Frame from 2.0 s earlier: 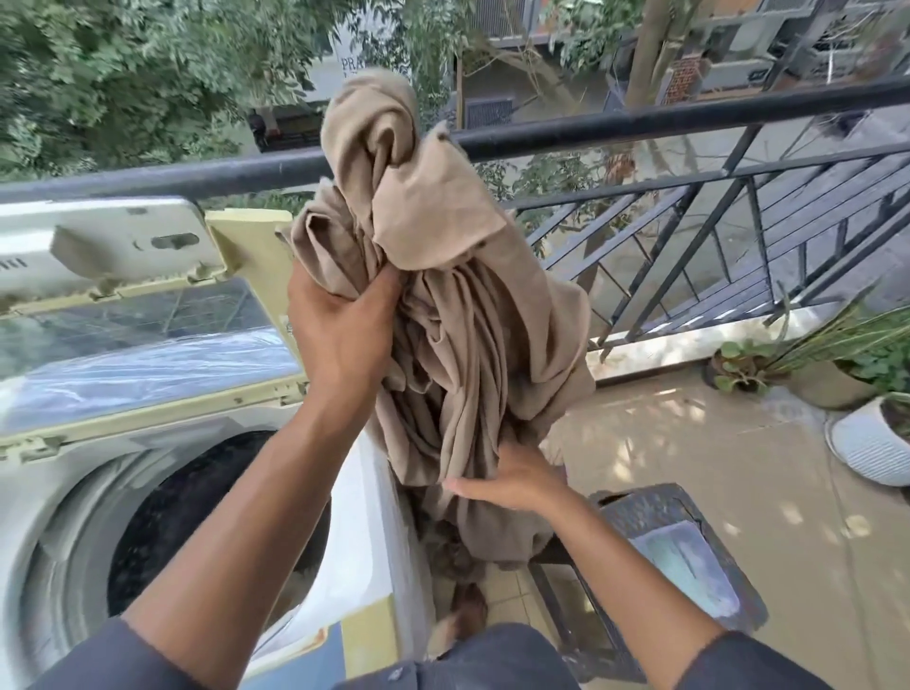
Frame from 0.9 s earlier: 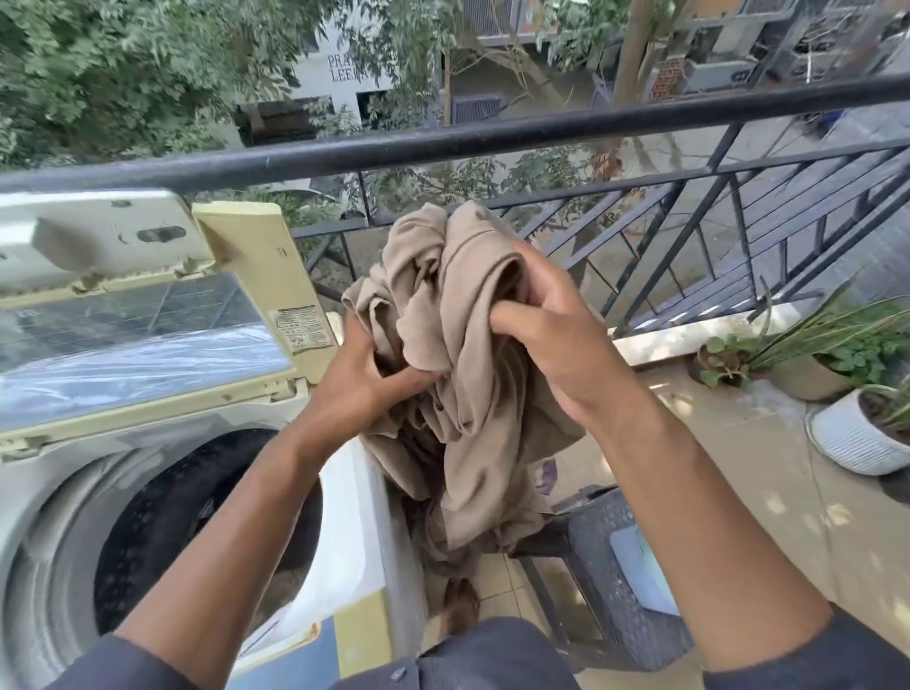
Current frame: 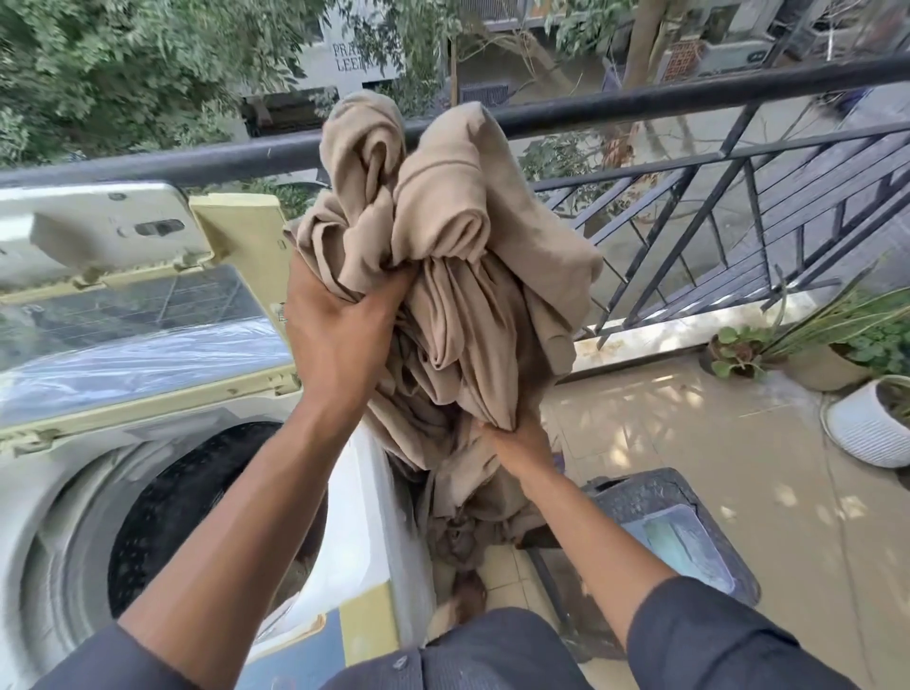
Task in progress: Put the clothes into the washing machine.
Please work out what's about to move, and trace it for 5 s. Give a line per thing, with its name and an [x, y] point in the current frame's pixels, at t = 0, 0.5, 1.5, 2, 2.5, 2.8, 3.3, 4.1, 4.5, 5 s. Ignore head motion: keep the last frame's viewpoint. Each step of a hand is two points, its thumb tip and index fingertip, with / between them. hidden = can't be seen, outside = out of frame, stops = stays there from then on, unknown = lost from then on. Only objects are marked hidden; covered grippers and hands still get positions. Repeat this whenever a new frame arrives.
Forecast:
plain beige sheet: [448, 306] [472, 348] [443, 364] [449, 272] [453, 341] [450, 334] [438, 338] [450, 244] [447, 326] [462, 346]
left hand: [411, 248]/[352, 219] [406, 301]/[341, 283] [410, 324]/[358, 280] [413, 269]/[356, 233] [407, 307]/[346, 259] [413, 310]/[325, 272] [467, 365]/[431, 319] [412, 216]/[344, 181] [403, 300]/[356, 265] [439, 353]/[367, 296]
right hand: [476, 420]/[502, 404] [647, 328]/[621, 307] [508, 380]/[497, 392] [450, 471]/[470, 441] [613, 361]/[591, 360] [538, 313]/[518, 258] [461, 332]/[427, 310] [463, 434]/[492, 441] [574, 393]/[569, 401] [529, 314]/[515, 296]

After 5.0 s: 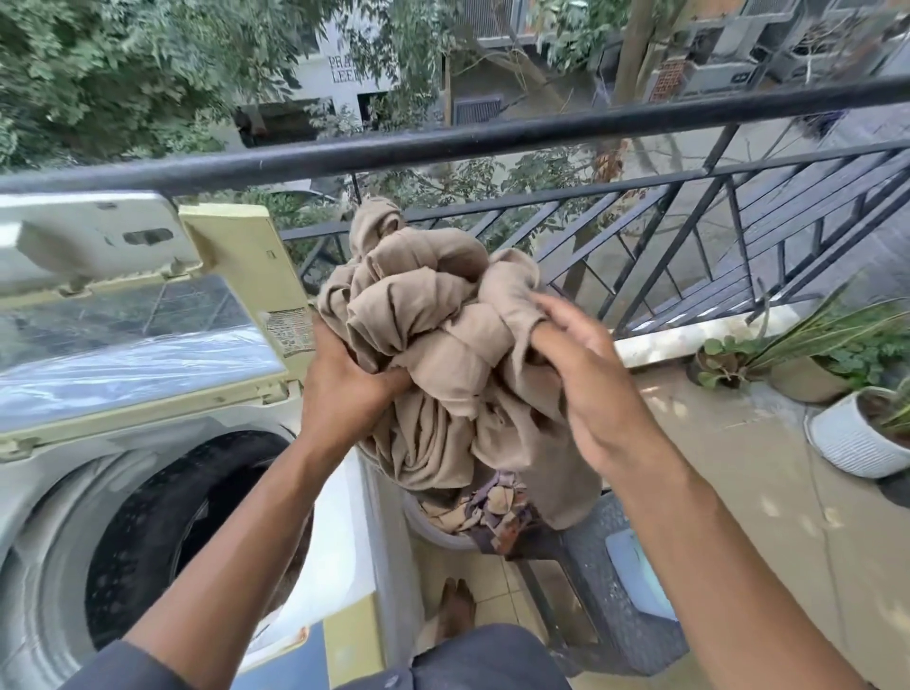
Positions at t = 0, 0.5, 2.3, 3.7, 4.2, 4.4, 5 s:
plain beige sheet: [448, 356] [430, 343] hidden [243, 527] [231, 553] [224, 554] [234, 541]
left hand: [426, 362]/[355, 305] [462, 376]/[427, 331] unknown
right hand: [513, 325]/[500, 307] [426, 335]/[408, 298] unknown

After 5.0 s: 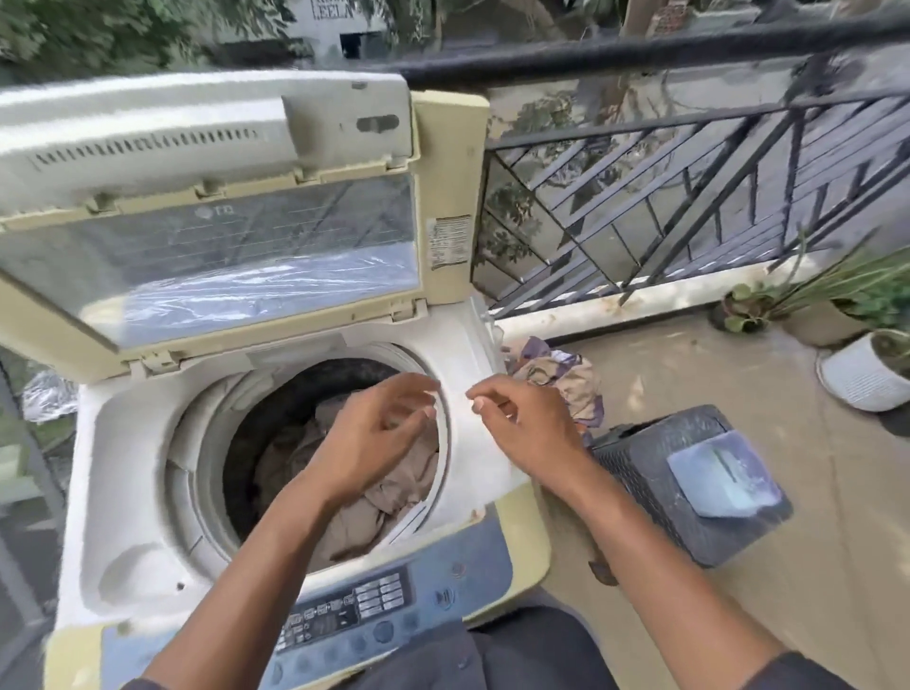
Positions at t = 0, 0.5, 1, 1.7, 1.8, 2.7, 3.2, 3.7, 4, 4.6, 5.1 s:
purple, orange and tan patterned sheet: [557, 381] [557, 381] [557, 381] [542, 382] [542, 383] [538, 388] [568, 344] [608, 355] [625, 320] [630, 253] [591, 253]
left hand: [426, 408]/[439, 388] [569, 352]/[574, 345] [555, 390]/[547, 392] [540, 395]/[534, 399] [541, 395]/[535, 398] [545, 411]/[539, 413] [578, 361]/[555, 354] [583, 350]/[568, 353] [546, 241]/[557, 256] [743, 35]/[756, 58] [581, 30]/[605, 54]
right hand: [480, 399]/[469, 396] [599, 378]/[590, 377] [589, 408]/[581, 401] [577, 402]/[573, 401] [578, 407]/[574, 403] [573, 402]/[570, 408] [585, 359]/[589, 359] [630, 266]/[635, 275] [699, 185]/[716, 196] [642, 293]/[666, 284] [646, 328]/[645, 336]

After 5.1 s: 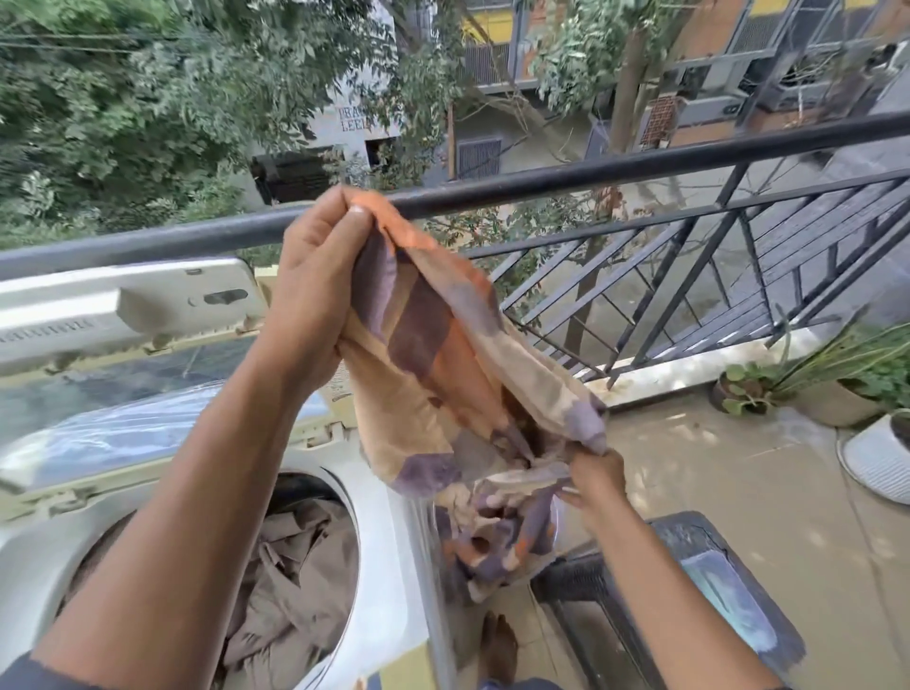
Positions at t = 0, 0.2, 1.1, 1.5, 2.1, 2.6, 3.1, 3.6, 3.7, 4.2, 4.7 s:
purple, orange and tan patterned sheet: [462, 391] [484, 433] [488, 430] [493, 470] [517, 465] [497, 435] [507, 441] [503, 402] [477, 390] [472, 369] [500, 420]
left hand: [371, 219]/[393, 239] [365, 278]/[370, 303] [418, 305]/[425, 308] [486, 333]/[513, 333] [468, 396]/[479, 417] [464, 292]/[474, 311] [406, 329]/[426, 370] [443, 390]/[450, 409] [418, 360]/[429, 373] [429, 324]/[441, 344] [458, 411]/[444, 376]
right hand: [561, 449]/[562, 457] [609, 410]/[602, 417] [524, 375]/[542, 319] [490, 385]/[486, 303] [591, 377]/[583, 370] [537, 455]/[551, 424] [583, 393]/[558, 396] [506, 331]/[495, 320] [514, 379]/[518, 341] [495, 466]/[504, 474] [592, 388]/[586, 400]

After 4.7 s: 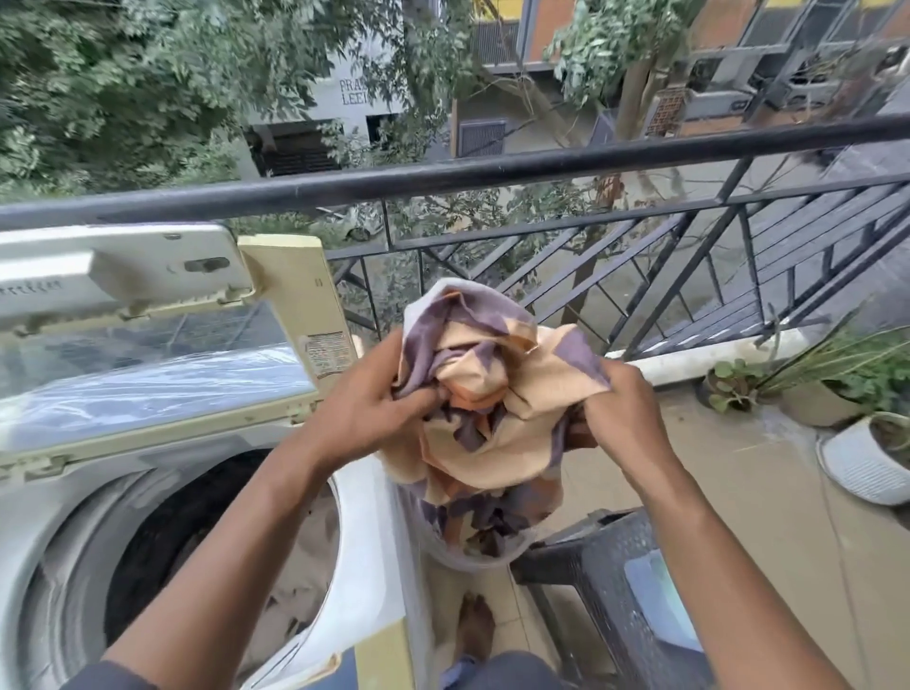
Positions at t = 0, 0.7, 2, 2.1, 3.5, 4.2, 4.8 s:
purple, orange and tan patterned sheet: [486, 405] [457, 344] [483, 375] [485, 372] [461, 389] [479, 406] [474, 350]
left hand: [443, 394]/[432, 358] [422, 312]/[413, 327] [391, 295]/[385, 294] [387, 289]/[382, 281] [455, 341]/[408, 372] [500, 398]/[441, 321] [467, 295]/[418, 263]
right hand: [580, 377]/[574, 389] [523, 422]/[542, 383] [575, 242]/[573, 271] [562, 244]/[565, 271] [556, 446]/[554, 459] [484, 332]/[466, 359] [472, 502]/[528, 455]

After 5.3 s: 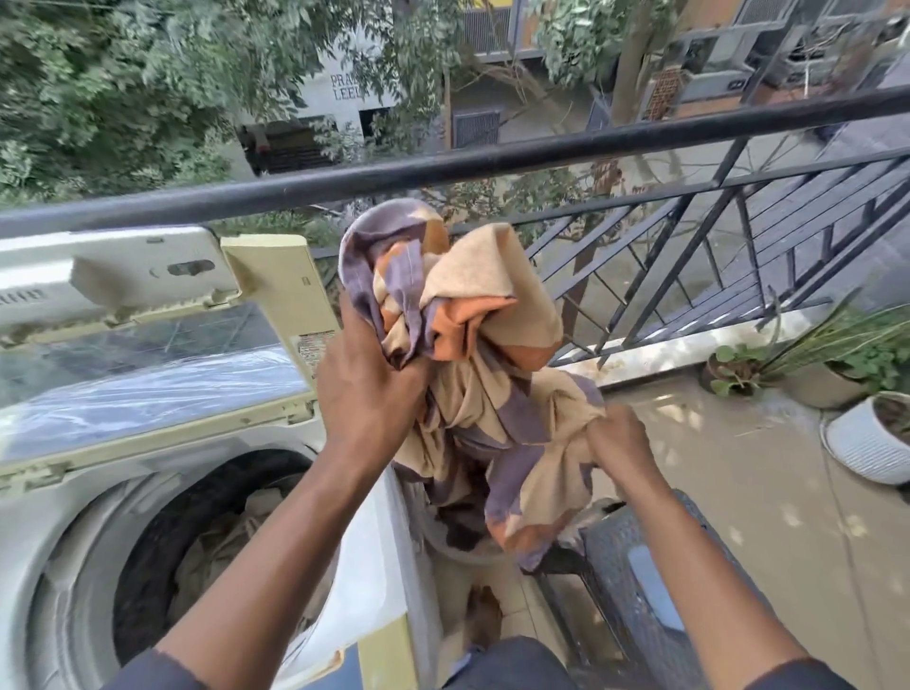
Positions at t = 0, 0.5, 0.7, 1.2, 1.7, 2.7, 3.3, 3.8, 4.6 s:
purple, orange and tan patterned sheet: [469, 370] [498, 395] [490, 400] [471, 363] [460, 340] [464, 364] [471, 372] [467, 379] [420, 252]
left hand: [432, 340]/[383, 298] [524, 405]/[455, 329] [528, 396]/[457, 323] [471, 304]/[408, 254] [470, 258]/[383, 207] [451, 309]/[376, 278] [477, 387]/[438, 316] [495, 370]/[432, 283] [421, 227]/[373, 182]
right hand: [588, 421]/[579, 419] [535, 310]/[533, 339] [501, 378]/[493, 341] [532, 460]/[551, 424] [536, 430]/[540, 411] [576, 388]/[547, 393] [541, 335]/[513, 320] [497, 382]/[472, 348] [497, 450]/[535, 438]

